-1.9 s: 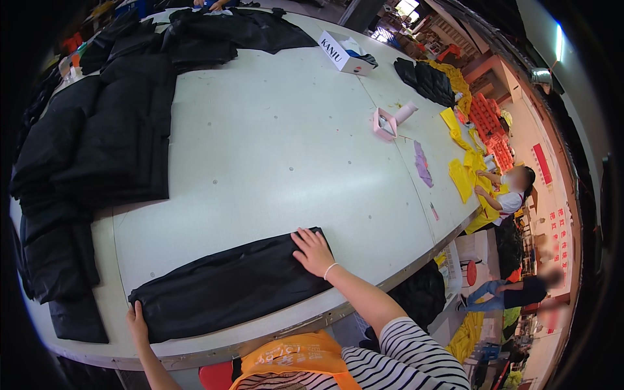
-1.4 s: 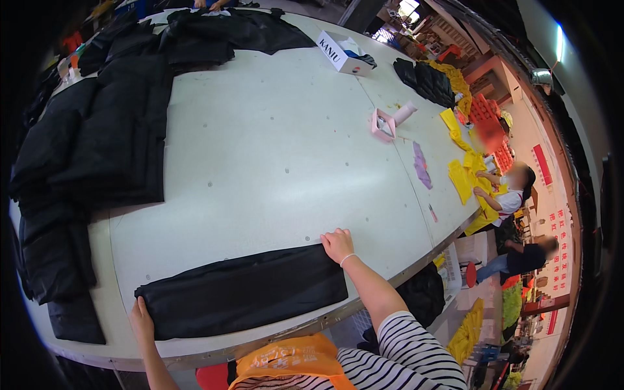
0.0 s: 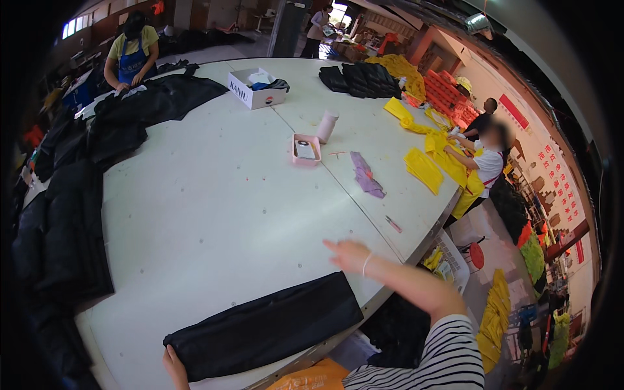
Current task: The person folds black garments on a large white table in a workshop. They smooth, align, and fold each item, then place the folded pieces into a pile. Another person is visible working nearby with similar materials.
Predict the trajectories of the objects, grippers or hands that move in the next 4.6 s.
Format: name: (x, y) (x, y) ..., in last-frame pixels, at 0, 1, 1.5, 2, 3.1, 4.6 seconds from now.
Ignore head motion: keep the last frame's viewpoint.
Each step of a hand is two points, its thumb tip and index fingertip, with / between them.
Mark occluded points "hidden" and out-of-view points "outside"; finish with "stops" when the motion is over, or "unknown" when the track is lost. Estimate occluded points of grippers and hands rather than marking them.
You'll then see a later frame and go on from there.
folded black garment: (265, 329) (270, 327) (259, 323) (241, 314) (248, 303) (260, 313)
left hand: (167, 344)/(174, 349) (201, 343)/(178, 330) (183, 317)/(165, 302) (263, 303)/(249, 285) (278, 339)/(280, 346) (307, 345)/(294, 338)
right hand: (334, 256)/(328, 237) (322, 287)/(327, 269) (323, 297)/(325, 282) (333, 299)/(323, 288) (299, 283)/(300, 280) (317, 285)/(312, 285)

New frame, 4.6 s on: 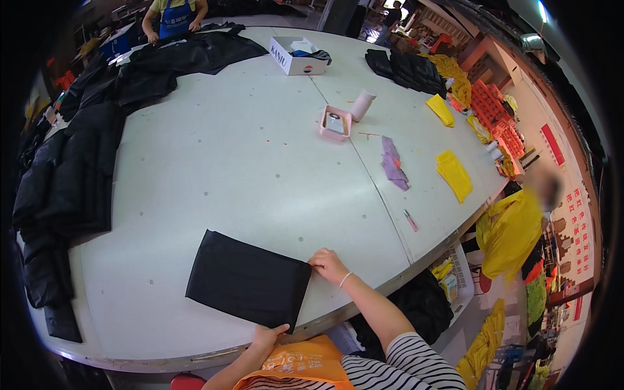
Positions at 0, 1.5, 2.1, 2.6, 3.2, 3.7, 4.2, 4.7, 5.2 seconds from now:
folded black garment: (249, 281) (262, 278) (261, 278) (264, 278) (281, 270) (292, 268) (287, 269) stops
left hand: (288, 325)/(277, 315) (296, 327)/(285, 312) (295, 327)/(282, 312) (296, 328)/(293, 319) (262, 261)/(247, 238) (249, 266)/(227, 255) (237, 275)/(222, 274) (247, 280)/(229, 281) (244, 280)/(232, 276)
right hand: (315, 265)/(310, 264) (327, 273)/(325, 269) (328, 267)/(326, 265) (296, 280)/(309, 256) (303, 263)/(314, 242) (421, 75)/(427, 55) (341, 200)/(341, 182) (315, 270)/(324, 250) unknown

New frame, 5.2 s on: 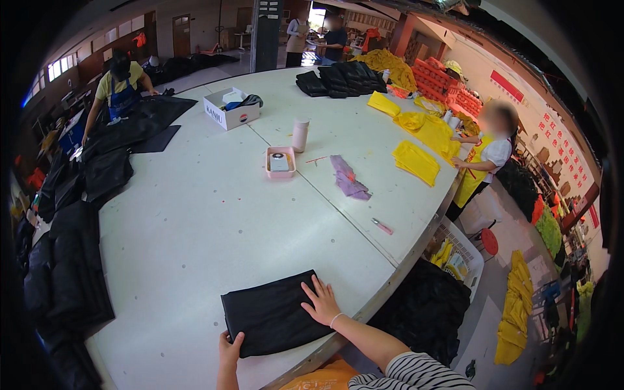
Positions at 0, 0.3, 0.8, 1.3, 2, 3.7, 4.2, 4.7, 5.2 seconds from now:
left hand: (241, 333)/(231, 332) (241, 336)/(235, 330) (243, 337)/(235, 331) (242, 338)/(233, 331) (242, 337)/(234, 330) (241, 337)/(234, 332) (240, 337)/(234, 331) (242, 338)/(235, 332) (242, 346)/(237, 339)

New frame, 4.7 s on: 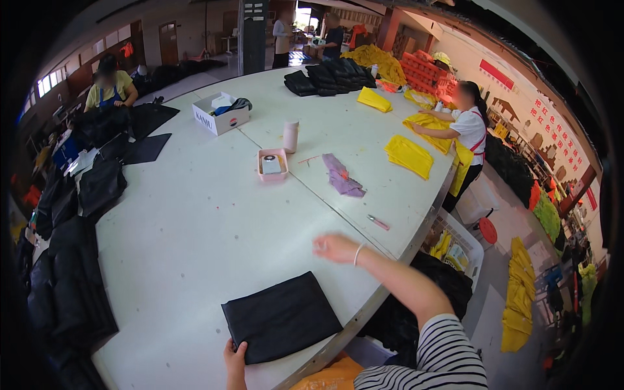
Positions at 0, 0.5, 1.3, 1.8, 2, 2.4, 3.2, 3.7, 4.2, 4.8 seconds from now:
folded black garment: (281, 318) (283, 326) outside hidden (36, 301) hidden hidden hidden hidden hidden
black elastic-waist pants: hidden hidden hidden hidden hidden hidden (426, 336) (426, 310) (507, 259) (232, 365)
right hand: (314, 252)/(318, 246) (323, 305)/(326, 308) (127, 382)/(118, 365) unknown

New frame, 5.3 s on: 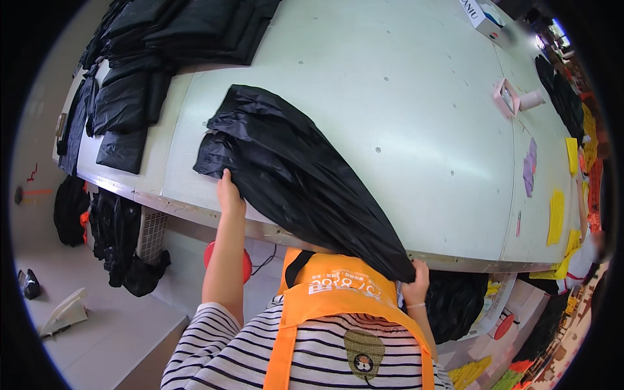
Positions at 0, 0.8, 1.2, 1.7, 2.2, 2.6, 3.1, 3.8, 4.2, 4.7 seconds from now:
black elastic-waist pants: (297, 175) (334, 182) (387, 209) (328, 191) (287, 177) (271, 167) (262, 163) (257, 161) (251, 153) (261, 168)
pink thread snips: (519, 223) (519, 223) (517, 221) (452, 179) (279, 112) (276, 116) (259, 125) (255, 123) (271, 110) (264, 147)
left hand: (225, 169)/(233, 168) (237, 185)/(203, 185) (323, 172)/(310, 152) (251, 111)/(236, 103) (263, 131)/(252, 125) (258, 130)/(256, 129) (255, 125)/(255, 126) (254, 123)/(255, 124) (230, 181)/(228, 185) (220, 213)/(224, 220)
right hand: (408, 275)/(413, 266) (434, 209)/(429, 180) (512, 224)/(516, 219) (496, 162)/(491, 159) (286, 116)/(282, 124) (282, 123)/(283, 127) (265, 132)/(271, 130) (260, 130)/(269, 130) (275, 118)/(282, 120) (258, 158)/(259, 161)

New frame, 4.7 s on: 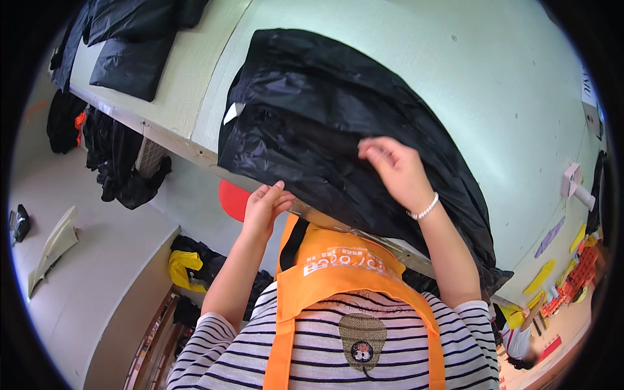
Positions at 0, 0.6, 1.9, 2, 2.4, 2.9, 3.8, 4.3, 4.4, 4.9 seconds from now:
black elastic-waist pants: (346, 136) (357, 134) (355, 139) (356, 140) (351, 148) (353, 146) (358, 145) stops
pink thread snips: (383, 136) (341, 195) (336, 218) (335, 234) (329, 244) (328, 237) (344, 214) (342, 215) (350, 217) (337, 231)
left hand: (277, 182)/(280, 190) (325, 194)/(323, 203) (317, 197)/(325, 199) (316, 199)/(325, 200) (320, 201)/(327, 208) (317, 202)/(327, 199) (320, 195)/(322, 184) stops
right hand: (370, 151)/(365, 149) (338, 201)/(347, 180) (348, 190)/(350, 187) (356, 204)/(358, 199) (340, 211)/(347, 202) (340, 207)/(345, 199) (344, 185)/(347, 179) (341, 184)/(344, 185) (351, 188)/(356, 182) (343, 202)/(354, 194)

